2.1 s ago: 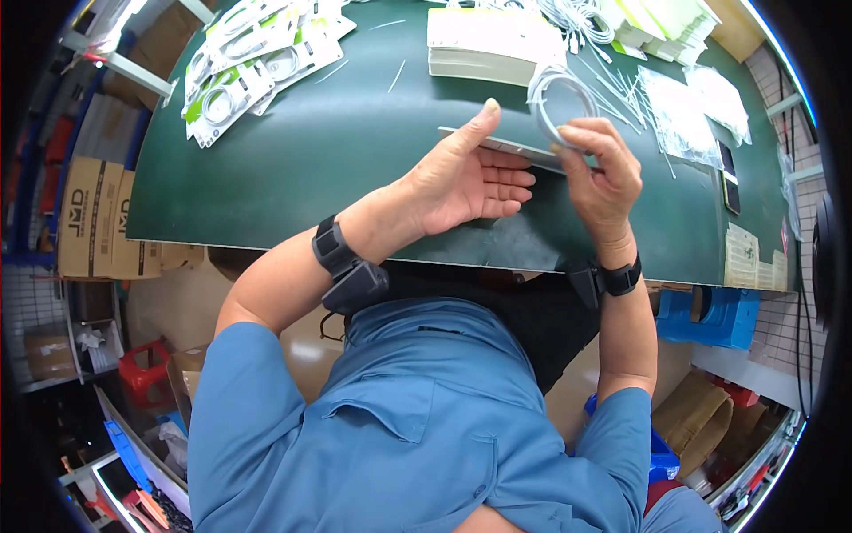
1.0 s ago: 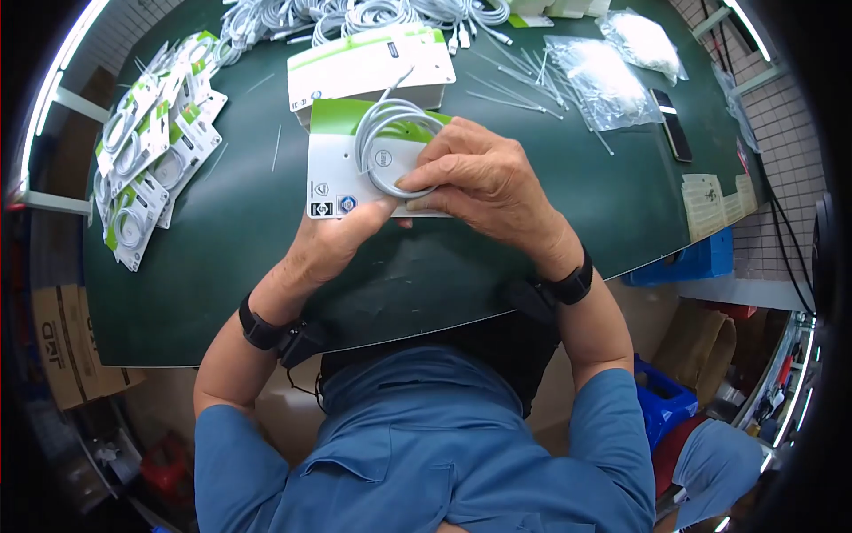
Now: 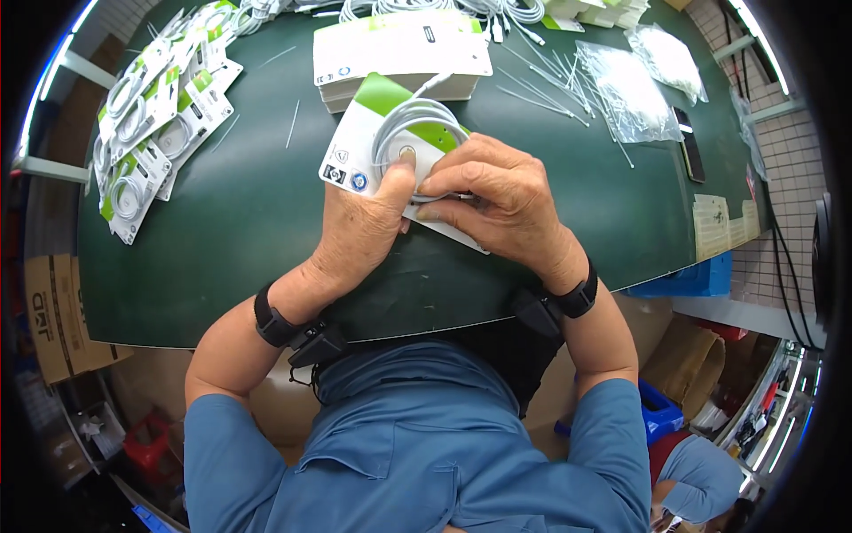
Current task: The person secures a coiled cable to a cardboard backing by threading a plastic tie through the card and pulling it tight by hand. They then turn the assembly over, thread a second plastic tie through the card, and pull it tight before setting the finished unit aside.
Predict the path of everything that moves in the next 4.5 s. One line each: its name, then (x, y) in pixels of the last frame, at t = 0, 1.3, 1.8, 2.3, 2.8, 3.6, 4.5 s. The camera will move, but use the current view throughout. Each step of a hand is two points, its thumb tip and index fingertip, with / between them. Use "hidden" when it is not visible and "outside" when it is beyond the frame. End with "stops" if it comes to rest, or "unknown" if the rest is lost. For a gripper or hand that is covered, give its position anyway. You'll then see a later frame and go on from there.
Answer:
green and white backing card: (413, 163) (379, 122) (381, 169) (431, 243) (458, 274) (475, 329) (469, 335)
coiled white USB cable: (419, 149) (359, 113) (383, 180) (446, 267) (498, 300) (572, 375) (573, 358)
white plastic zip tie: (534, 104) (522, 103) (539, 85) (499, 83) (463, 115) (535, 230) (471, 260)
left hand: (411, 157)/(408, 137) (348, 118)/(343, 103) (360, 187)/(360, 177) (416, 242)/(431, 209) (432, 276)/(454, 244) (451, 316)/(491, 299) (440, 311)/(476, 292)
right hand: (426, 212)/(428, 189) (525, 114)/(538, 105) (537, 58)/(518, 48) (493, 90)/(483, 83) (481, 119)/(475, 113) (506, 241)/(505, 211) (480, 267)/(476, 262)

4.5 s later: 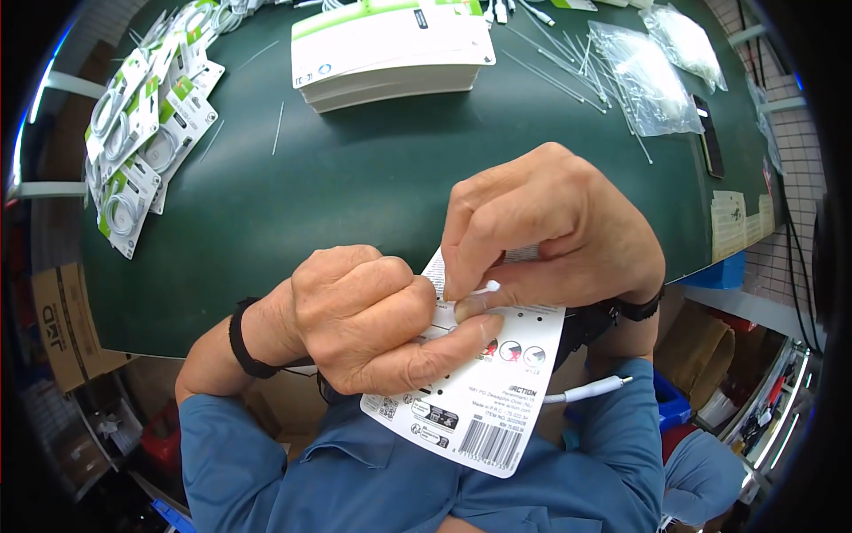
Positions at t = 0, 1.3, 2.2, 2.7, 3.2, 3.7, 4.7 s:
green and white backing card: (469, 362) (434, 41) (449, 49) (449, 54) (456, 42) (450, 34) (476, 68)
coiled white USB cable: (575, 392) (422, 41) (449, 49) (458, 52) (465, 51) (452, 42) (470, 65)
white plastic zip tie: (469, 294) (420, 134) (447, 154) (446, 148) (448, 181) (439, 202) (477, 112)
left hand: (439, 332)/(476, 323) (408, 61)/(392, 41) (432, 77)/(424, 62) (426, 71)/(430, 57) (434, 73)/(425, 53) (423, 58)/(421, 27) (455, 84)/(456, 54)
right hand: (480, 298)/(474, 297) (452, 141)/(433, 128) (457, 123)/(454, 115) (458, 125)/(455, 118) (462, 143)/(461, 127) (444, 175)/(444, 169) (497, 93)/(503, 71)

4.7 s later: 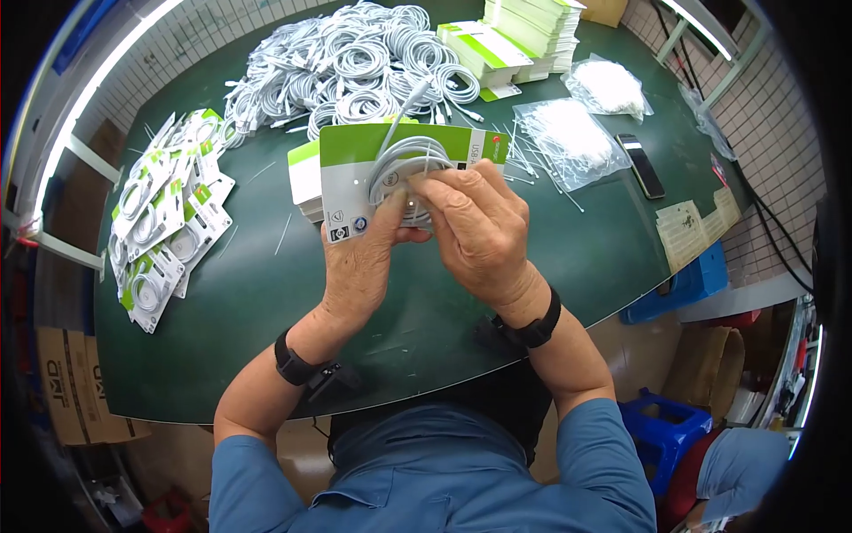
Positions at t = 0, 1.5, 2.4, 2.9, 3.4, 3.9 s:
coiled white USB cable: (409, 177) (415, 177) (415, 176) (415, 180) (426, 189) (416, 184)
white plastic zip tie: (414, 211) (417, 230) (415, 232) (415, 237) (421, 232) (414, 231)
left hand: (399, 194)/(400, 170) (397, 192)/(396, 170) (398, 194)/(397, 175) (398, 194)/(397, 177) (406, 225)/(419, 198) (408, 209)/(419, 188)
right hand: (427, 194)/(423, 181) (434, 237)/(423, 239) (434, 239)/(423, 241) (431, 238)/(420, 239) (434, 218)/(428, 214) (432, 217)/(424, 209)

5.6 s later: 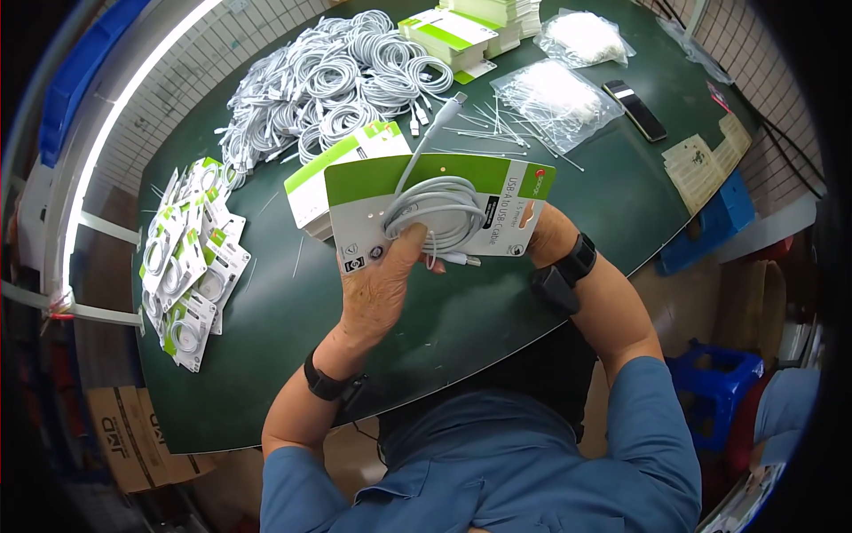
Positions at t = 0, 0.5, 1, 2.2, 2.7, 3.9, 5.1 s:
green and white backing card: (437, 209) (447, 214) (447, 240) (396, 210) (415, 245) (397, 259) (413, 257)
coiled white USB cable: (434, 216) (446, 221) (443, 254) (390, 217) (400, 258) (400, 264) (403, 270)
white plastic zip tie: (431, 251) (433, 228) (434, 209) hidden hidden (386, 237) (392, 240)
left hand: (420, 225)/(414, 197) (431, 231)/(424, 202) (438, 251)/(435, 234) (325, 235)/(281, 197) (390, 271)/(376, 222) (377, 270)/(379, 258) (377, 275)/(379, 265)
right hand: (489, 218)/(456, 210) (436, 215)/(416, 183) (431, 188)/(436, 192) (432, 185)/(426, 167) (415, 230)/(405, 208) (419, 250)/(406, 239) (486, 153)/(492, 148)

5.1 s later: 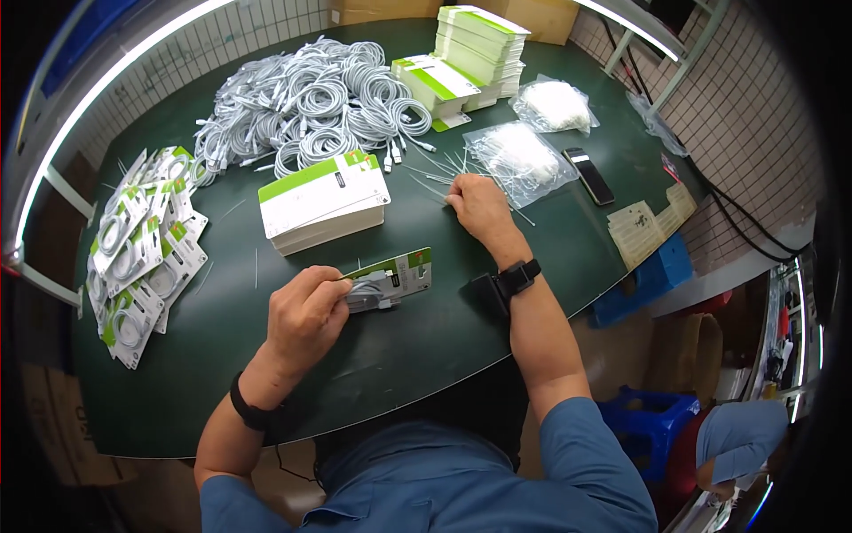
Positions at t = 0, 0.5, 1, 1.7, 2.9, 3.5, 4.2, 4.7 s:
green and white backing card: (377, 284) (389, 283) (395, 280) (407, 298) stops
coiled white USB cable: (366, 294) (376, 293) (380, 288) (394, 305) stops
white plastic zip tie: (359, 265) (376, 262) (378, 259) (391, 271) (394, 277) (393, 282) hidden hidden
white plastic zip tie: hidden hidden (448, 179) (425, 215) (389, 237) (383, 244) (380, 251) (382, 291)
left hand: (339, 297)/(344, 286) (348, 294)/(355, 283) (352, 291)/(358, 280) (363, 307)/(373, 298) stops
right hand: (448, 198)/(454, 195) (445, 197)/(445, 194) (452, 182)/(453, 179) (420, 198)/(409, 193) (383, 242)/(385, 246) (378, 256)/(381, 258) (376, 269)/(376, 268) (380, 273)/(375, 272)

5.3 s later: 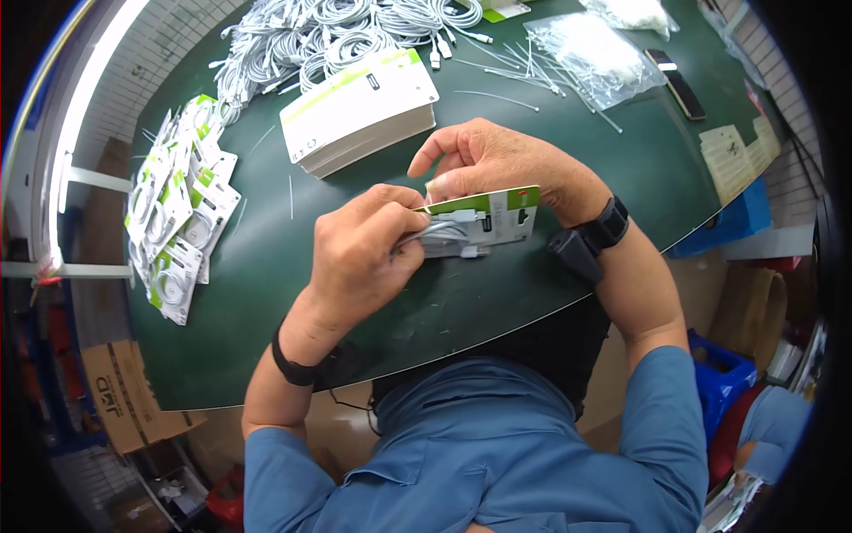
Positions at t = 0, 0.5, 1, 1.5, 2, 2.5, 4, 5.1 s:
green and white backing card: (459, 224) (440, 243) (447, 245) (451, 252) (450, 251) (454, 257) (454, 255) (457, 249)
coiled white USB cable: (439, 236) (429, 242) (438, 240) (443, 245) (443, 245) (447, 252) (462, 244) (464, 243)
white plastic zip tie: (427, 203) (414, 196) (416, 190) (419, 184) (415, 179) (418, 177) hidden hidden
left hand: (406, 231)/(412, 221) (406, 226)/(408, 206) (412, 226)/(412, 214) (416, 232)/(418, 221) (418, 232)/(421, 225) (423, 238)/(426, 232) (438, 218)/(446, 196) (441, 217)/(447, 206)
right hand: (435, 193)/(423, 178) (425, 197)/(416, 186) (412, 189)/(425, 176) (407, 172)/(420, 161) (405, 167)/(416, 157) (406, 164)/(421, 154) (438, 188)/(425, 179) (467, 221)/(446, 222)

